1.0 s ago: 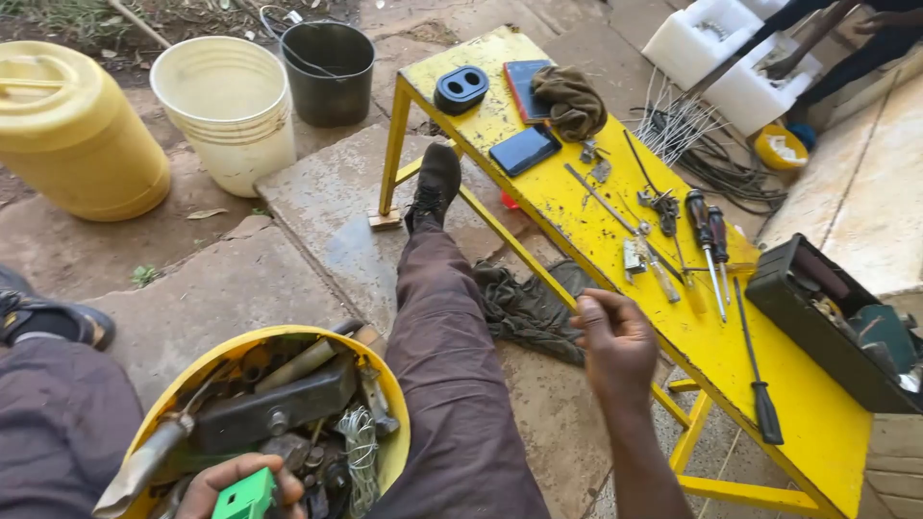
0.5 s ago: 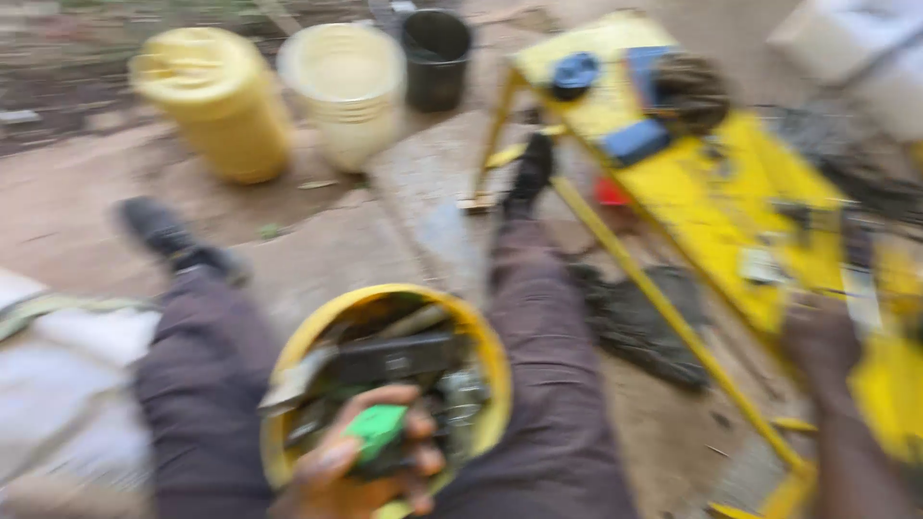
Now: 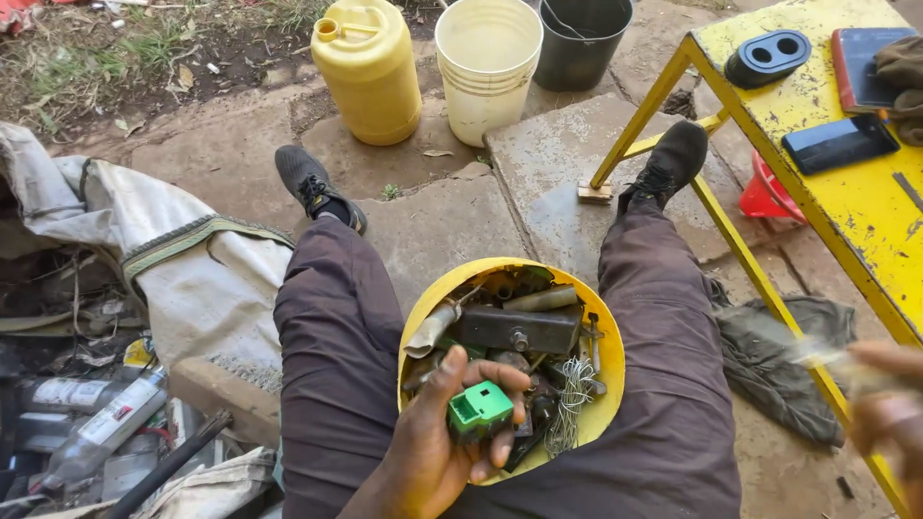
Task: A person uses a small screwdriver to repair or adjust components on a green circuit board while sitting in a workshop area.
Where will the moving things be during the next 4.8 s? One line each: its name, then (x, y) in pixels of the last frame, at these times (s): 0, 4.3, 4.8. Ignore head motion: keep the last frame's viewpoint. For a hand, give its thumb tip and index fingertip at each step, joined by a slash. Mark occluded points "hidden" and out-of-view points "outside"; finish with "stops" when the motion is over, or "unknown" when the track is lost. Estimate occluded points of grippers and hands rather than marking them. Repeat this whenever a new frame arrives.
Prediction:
green plastic module with circuit board: (480, 407) (558, 359) (533, 376)
black plastic switch housing: (483, 431) hidden (524, 397)
small clear-handled screwdriver: (836, 360) hidden (660, 411)
black smartphone: (839, 143) outside outside
left hand: (456, 353)/(526, 376) (578, 332)/(594, 342) (515, 323)/(569, 364)
right hand: (829, 405)/(799, 359) outside (665, 433)/(636, 380)

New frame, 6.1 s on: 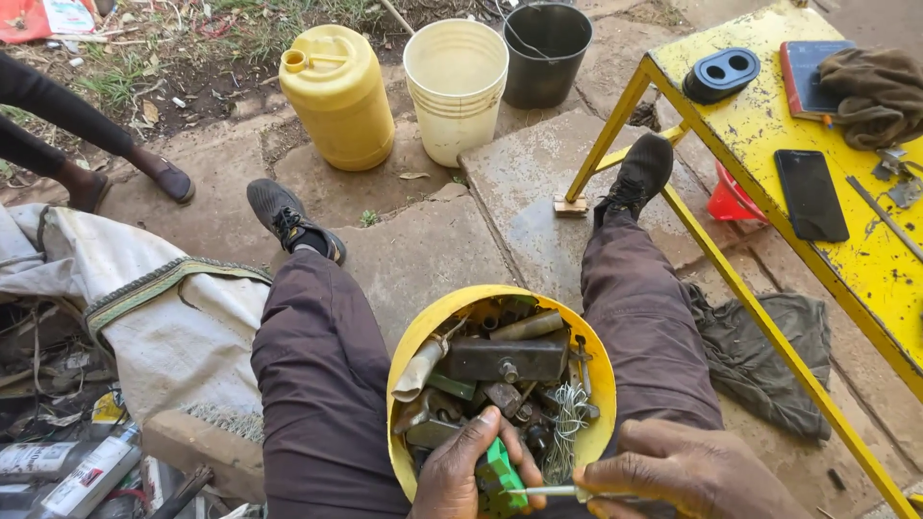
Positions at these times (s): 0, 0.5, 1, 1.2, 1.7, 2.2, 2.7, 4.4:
green plastic module with circuit board: (500, 474) (493, 455) (494, 469) (492, 464) (512, 489) (507, 479) (509, 504) (483, 513)
black plastic switch housing: (486, 487) (481, 472) (478, 481) (477, 476) (492, 490) (489, 484) (491, 513) (472, 481)
small clear-handled screwdriver: (588, 493) (569, 486) (572, 494) (569, 489) (600, 507) (588, 491) (578, 487) outside
left hand: (495, 405)/(519, 448) (466, 397)/(495, 433) (477, 399)/(506, 443) (472, 394)/(502, 435) (470, 396)/(504, 442) (447, 394)/(501, 443) (507, 440)/(512, 458) (442, 405)/(483, 458)
right hand: (604, 508)/(574, 476) (576, 493)/(562, 474) (578, 505)/(557, 480) (574, 510)/(557, 476) outside/(592, 490) (596, 509)/(576, 473) (586, 502)/(562, 473) (375, 486)/(355, 456)

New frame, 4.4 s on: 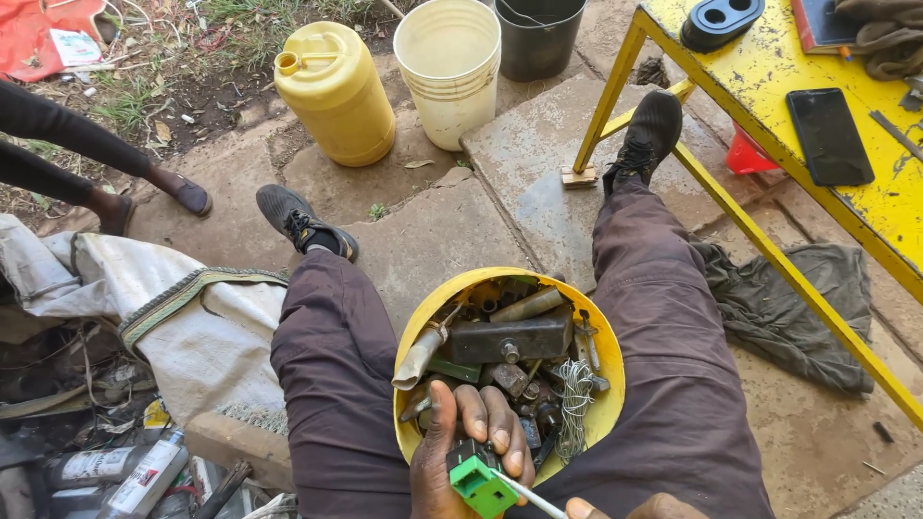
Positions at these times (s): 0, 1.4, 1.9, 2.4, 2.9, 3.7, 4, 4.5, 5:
green plastic module with circuit board: (483, 487) (479, 474) (478, 474) (458, 479) (468, 466) (454, 491) (481, 474) (479, 475) (488, 478)
black plastic switch housing: (470, 457) (465, 451) (462, 450) (453, 449) (460, 435) (458, 459) (469, 444) (473, 441) (480, 445)
small clear-handled screwdriver: (555, 510) (534, 505) (569, 484) (570, 465) (573, 508) (571, 513) (568, 515) (577, 508) (607, 472)
left hand: (438, 386)/(480, 435) (434, 387)/(470, 432) (441, 378)/(472, 431) (429, 374)/(473, 437) (423, 372)/(476, 423) (428, 374)/(474, 451) (438, 379)/(488, 442) (479, 383)/(497, 443) (463, 378)/(503, 444)
right hand: (397, 468)/(376, 440) (566, 501)/(618, 492) (581, 502)/(557, 459) (582, 471)/(554, 456) (587, 510)/(572, 477) outside/(562, 492) outside/(577, 516) (582, 516)/(565, 490) (634, 469)/(598, 461)

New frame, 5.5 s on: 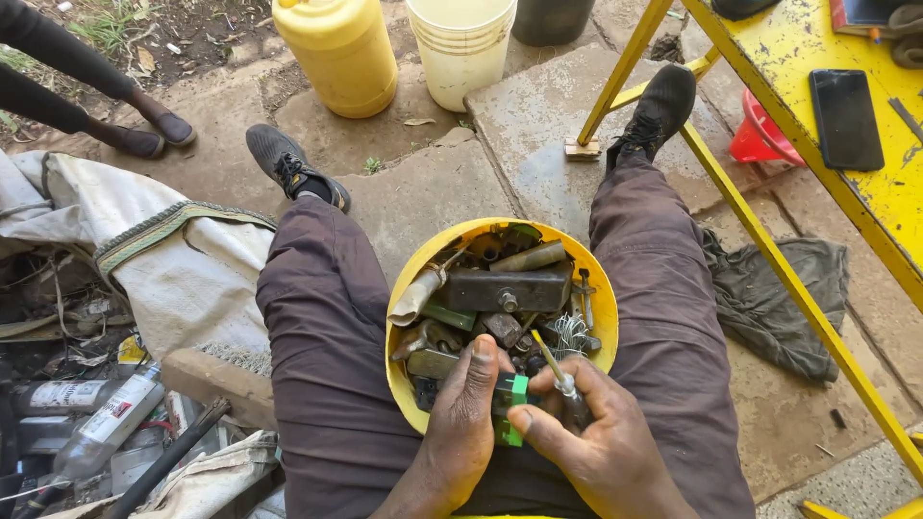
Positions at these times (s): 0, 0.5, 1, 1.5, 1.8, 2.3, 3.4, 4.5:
green plastic module with circuit board: (516, 408) (515, 411) (521, 422) (520, 421) (527, 449) (547, 431) (563, 406) (580, 411)
black plastic switch housing: (500, 401) (504, 400) (505, 415) (506, 416) (506, 394) (481, 401) (487, 406) (500, 393)
small clear-handled screwdriver: (567, 386) (551, 392) (559, 393) (562, 391) (564, 413) (593, 400) (602, 378) (599, 371)
left hand: (482, 342)/(505, 381) (488, 341)/(503, 377) (505, 348)/(499, 388) (529, 368)/(530, 389) (497, 353)/(508, 381) (457, 335)/(506, 367) (463, 336)/(512, 373) (487, 348)/(516, 356)
right hand: (515, 413)/(535, 401) (518, 403)/(531, 410) (527, 403)/(537, 408) (530, 405)/(539, 413) (532, 434)/(557, 439) (578, 424)/(527, 398) (591, 398)/(535, 376) (604, 395)/(561, 391)

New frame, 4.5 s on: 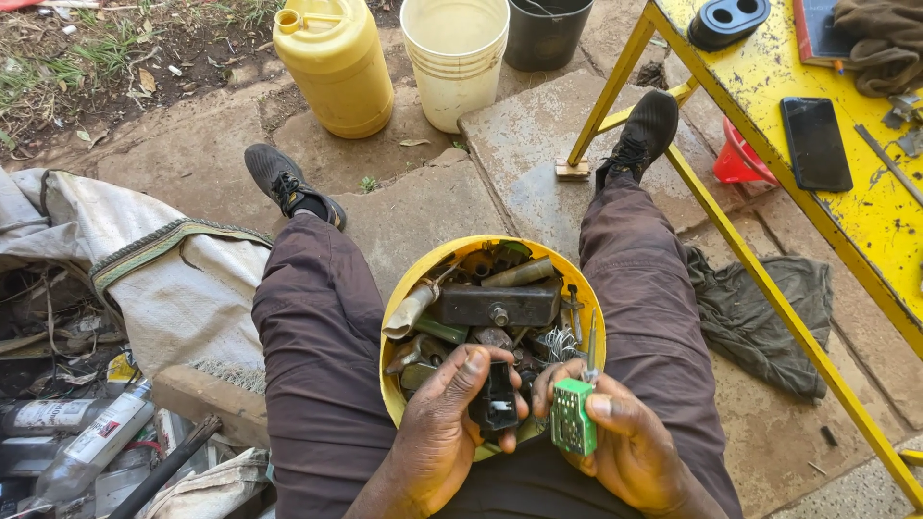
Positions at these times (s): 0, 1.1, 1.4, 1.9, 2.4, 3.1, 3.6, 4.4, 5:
green plastic module with circuit board: (573, 415) (548, 454) (549, 455) (548, 455) (559, 422) (562, 401) (576, 390) (543, 391) (534, 384)
black plastic switch housing: (495, 399) (496, 422) (499, 423) (498, 422) (515, 404) (507, 386) (503, 387) (475, 389) (471, 393)
small clear-handled screwdriver: (590, 376) (541, 404) (545, 406) (543, 406) (569, 390) (586, 364) (595, 356) (605, 369) (598, 372)
left hand: (482, 355)/(510, 364) (449, 339)/(484, 381) (440, 348)/(495, 365) (440, 347)/(479, 359) (497, 359)/(529, 383) (492, 361)/(508, 361) (480, 362)/(503, 358) (524, 393)/(510, 387) (512, 394)/(507, 371)
right hand: (595, 398)/(553, 397) (526, 423)/(517, 419) (530, 424)/(517, 411) (529, 423)/(514, 416) (547, 403)/(536, 387) (576, 378)/(567, 361) (598, 362)/(565, 352) (583, 367)/(575, 379) (557, 398)/(551, 365)

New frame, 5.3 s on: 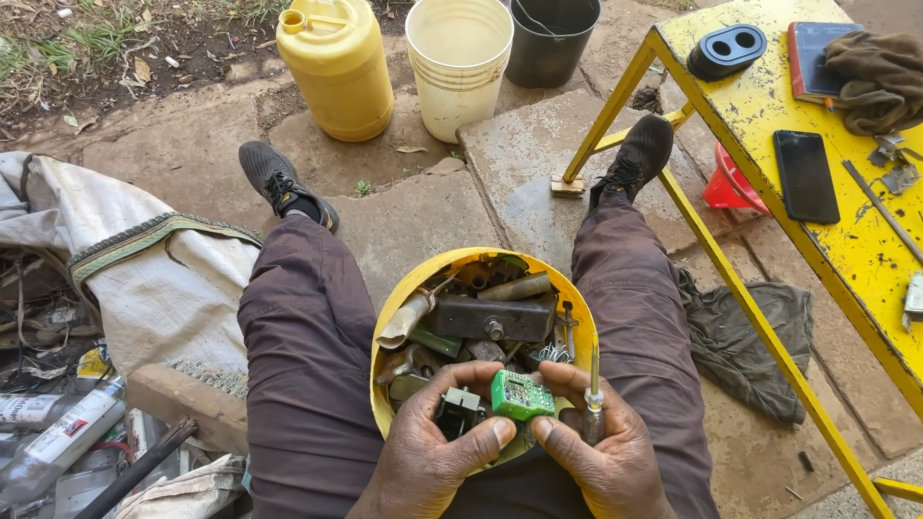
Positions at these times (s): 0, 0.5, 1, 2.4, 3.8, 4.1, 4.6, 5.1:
green plastic module with circuit board: (522, 395) (511, 407) (482, 411) (572, 398) (456, 431) (460, 411) (452, 413) (467, 425)
black plastic switch housing: (459, 412) (461, 416) (427, 387) (487, 427) hidden hidden hidden hidden
small clear-handled screwdriver: (593, 399) (564, 405) (553, 417) (618, 416) (555, 451) (555, 453) (548, 466) (564, 460)
left hand: (507, 422)/(502, 374) (511, 431)/(510, 383) (460, 380)/(472, 376) (510, 410)/(513, 410) (450, 381)/(472, 397) (440, 363)/(473, 377) (427, 355)/(465, 394) (446, 355)/(479, 395)
right hand: (537, 423)/(542, 369) (518, 435)/(530, 393) (562, 422)/(529, 406) (554, 431)/(592, 369) (553, 466)/(551, 434) (561, 484)/(560, 441) (552, 489)/(547, 454) (577, 475)/(567, 447)

